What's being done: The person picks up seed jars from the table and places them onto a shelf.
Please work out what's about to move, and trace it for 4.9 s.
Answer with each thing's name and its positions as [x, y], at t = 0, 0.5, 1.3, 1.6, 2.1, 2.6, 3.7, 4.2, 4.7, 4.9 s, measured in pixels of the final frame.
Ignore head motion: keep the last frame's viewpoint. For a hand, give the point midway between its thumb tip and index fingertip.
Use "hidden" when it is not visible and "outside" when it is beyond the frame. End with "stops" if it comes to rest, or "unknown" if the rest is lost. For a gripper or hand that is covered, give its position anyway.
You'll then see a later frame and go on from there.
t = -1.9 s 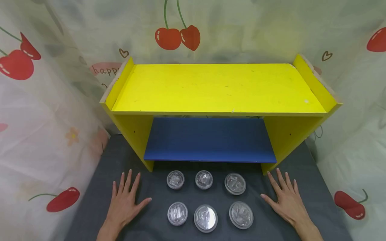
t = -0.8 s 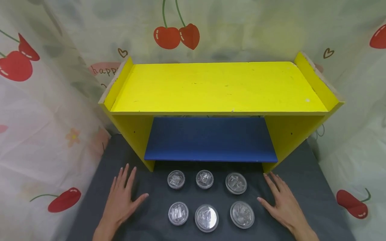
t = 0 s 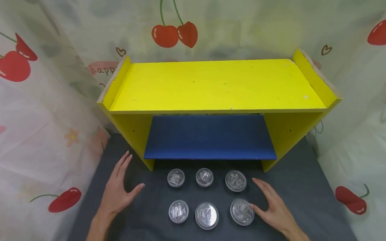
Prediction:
large clear lidded seed jar: [242, 212] [242, 212] [242, 212] [242, 212] [242, 212] [242, 210] [236, 197] [228, 189] [217, 178] [212, 174]
left hand: [140, 168] [134, 157] [122, 138] [118, 129] [109, 119] [108, 108] [108, 88] stops
right hand: [249, 189] [243, 194] [238, 200] [238, 202] [236, 206] [237, 204] [232, 192] [224, 184] [213, 174] [209, 171]

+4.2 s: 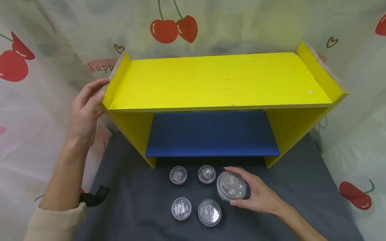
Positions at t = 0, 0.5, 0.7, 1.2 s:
large clear lidded seed jar: [231, 187] [219, 176] [215, 172] [209, 164]
right hand: [227, 182] [215, 172] [211, 169] [204, 162]

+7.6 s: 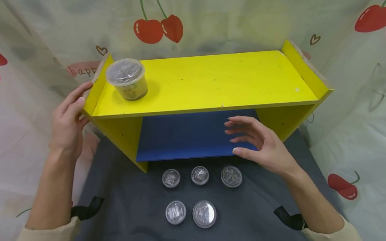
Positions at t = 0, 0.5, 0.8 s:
right hand: [230, 134] [238, 151] [240, 158]

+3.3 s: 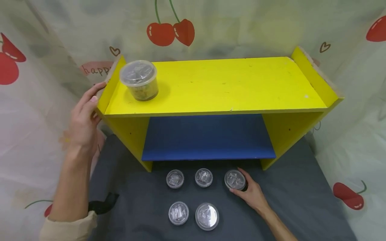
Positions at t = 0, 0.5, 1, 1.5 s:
large clear lidded seed jar: [235, 181] [238, 179] [240, 177] [239, 174]

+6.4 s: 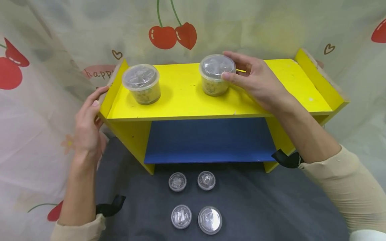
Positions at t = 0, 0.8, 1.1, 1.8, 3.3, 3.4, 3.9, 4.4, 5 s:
right hand: [222, 66] [223, 68] [226, 67] [247, 73] [241, 145] [239, 148] [234, 166] [230, 179] [222, 190]

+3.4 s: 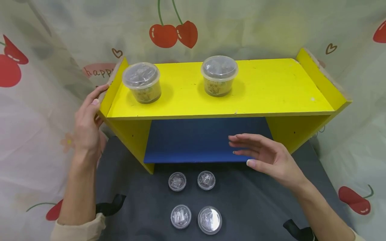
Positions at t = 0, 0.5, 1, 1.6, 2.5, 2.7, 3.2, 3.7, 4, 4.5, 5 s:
large clear lidded seed jar: [209, 220] [209, 220] [209, 220] [209, 220] [209, 220] [209, 220] [209, 221] [209, 221] [209, 221] [211, 217] [215, 211]
right hand: [240, 148] [235, 166] [230, 179] [222, 190] [215, 202] [213, 206] [208, 213] [207, 213] [206, 215] [207, 212] [212, 207]

